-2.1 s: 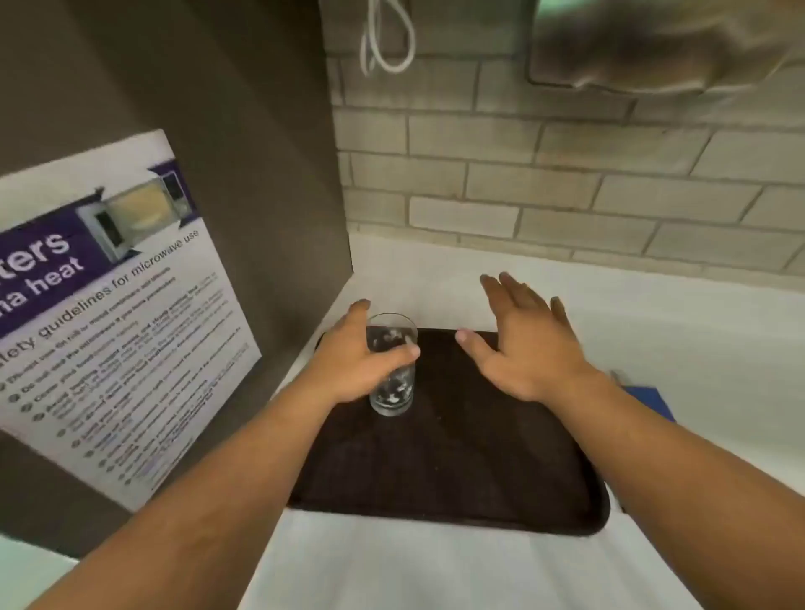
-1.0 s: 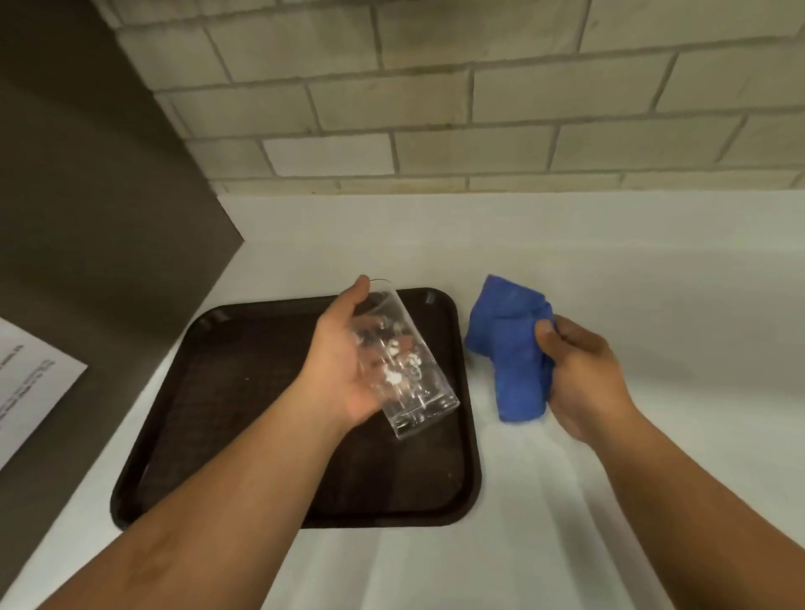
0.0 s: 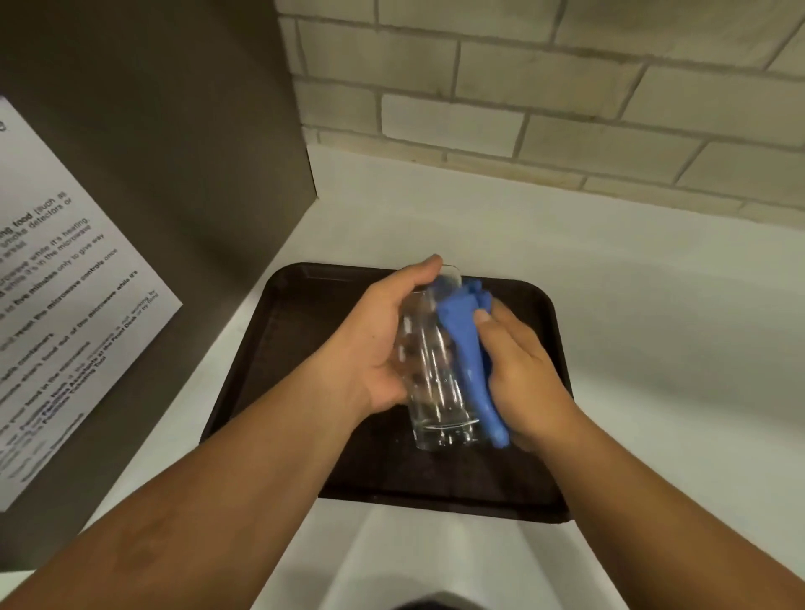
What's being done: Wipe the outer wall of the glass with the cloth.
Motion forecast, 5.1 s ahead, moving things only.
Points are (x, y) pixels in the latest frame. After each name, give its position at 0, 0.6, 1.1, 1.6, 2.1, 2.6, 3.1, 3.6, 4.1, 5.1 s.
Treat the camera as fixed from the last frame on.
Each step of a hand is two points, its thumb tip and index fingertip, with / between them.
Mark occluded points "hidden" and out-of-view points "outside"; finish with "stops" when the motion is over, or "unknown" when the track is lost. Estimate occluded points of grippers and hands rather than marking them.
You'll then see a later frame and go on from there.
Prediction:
clear drinking glass: (439, 358) (441, 341) (442, 338) (446, 332) (452, 325) (444, 318) (447, 321) (443, 326) (436, 324) (432, 303)
blue cloth: (470, 352) (459, 337) (463, 331) (487, 310) (488, 308) (467, 343) (483, 306) (477, 346) (481, 342) (489, 285)
left hand: (444, 263)/(470, 302) (431, 276)/(471, 300) (428, 266)/(470, 297) (425, 256)/(476, 288) (437, 247)/(486, 278) (428, 239)/(473, 283) (421, 239)/(476, 283) (408, 243)/(465, 285) (410, 242)/(453, 289) (402, 226)/(463, 271)
right hand: (468, 327)/(445, 305) (456, 294)/(441, 290) (454, 292)/(447, 284) (486, 269)/(459, 275) (494, 255)/(468, 274) (457, 298)/(450, 298) (490, 251)/(462, 285) (459, 309)/(442, 293) (439, 336)/(431, 303) (483, 237)/(453, 270)

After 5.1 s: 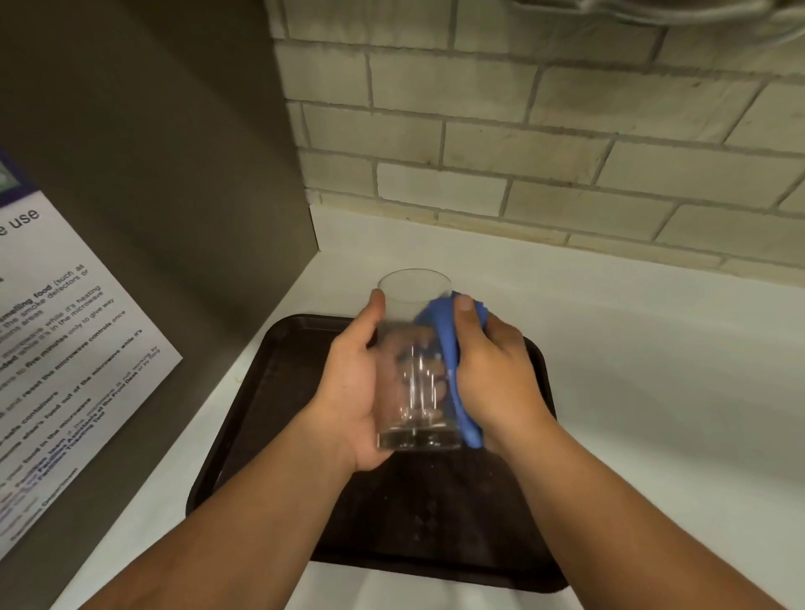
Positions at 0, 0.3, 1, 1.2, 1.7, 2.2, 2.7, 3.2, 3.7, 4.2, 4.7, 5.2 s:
clear drinking glass: (416, 360) (417, 365) (417, 358) (424, 366) (428, 364) (427, 373) (412, 356) (425, 365) (428, 367) (428, 371) (422, 352) (433, 352)
blue cloth: (453, 356) (441, 385) (440, 354) (446, 353) (442, 363) (444, 373) (443, 385) (455, 359) (446, 363) (454, 359) (446, 369) (459, 377)
left hand: (386, 289)/(447, 328) (393, 299)/(453, 338) (386, 289)/(447, 315) (397, 286)/(458, 326) (394, 283)/(450, 331) (411, 299)/(440, 331) (385, 290)/(437, 334) (385, 282)/(452, 328) (408, 287)/(462, 329) (394, 289)/(445, 331) (395, 283)/(449, 325) (400, 285)/(428, 313)
right hand: (460, 299)/(434, 330) (418, 353)/(419, 339) (421, 328)/(421, 325) (456, 294)/(435, 333) (446, 298)/(434, 318) (451, 316)/(430, 340) (420, 358)/(419, 353) (478, 290)/(443, 324) (447, 312)/(431, 335) (434, 342)/(429, 325) (414, 349)/(423, 326) (472, 298)/(437, 332)

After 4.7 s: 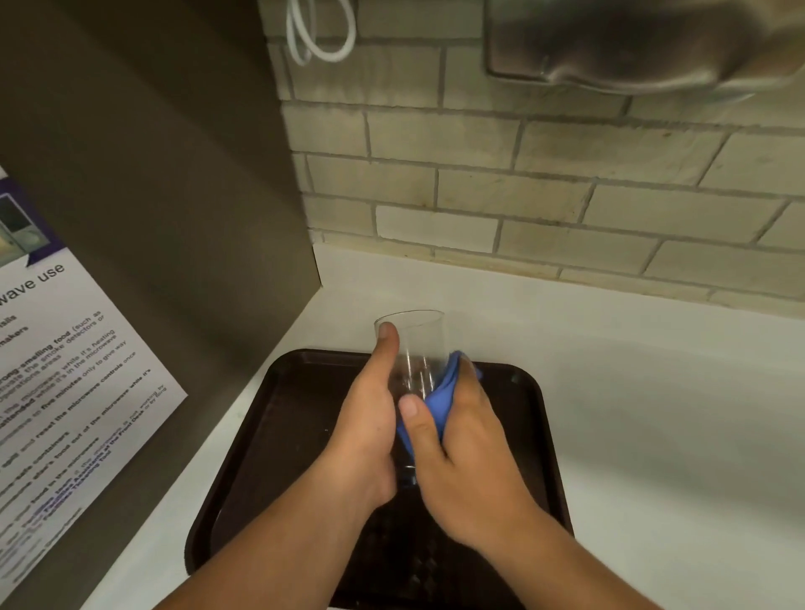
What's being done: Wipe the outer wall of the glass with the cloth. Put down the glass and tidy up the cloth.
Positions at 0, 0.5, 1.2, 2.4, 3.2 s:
clear drinking glass: (414, 390) (425, 390) (382, 359) (406, 445) (406, 445)
blue cloth: (438, 406) (452, 413) (451, 436) (575, 383) (627, 525)
left hand: (389, 323)/(443, 361) (394, 324)/(423, 349) (415, 369)/(386, 327) (579, 324)/(603, 321) (650, 582)/(600, 466)
right hand: (406, 388)/(417, 363) (463, 336)/(430, 369) (504, 358)/(432, 392) (609, 365)/(612, 352) (648, 530)/(633, 480)

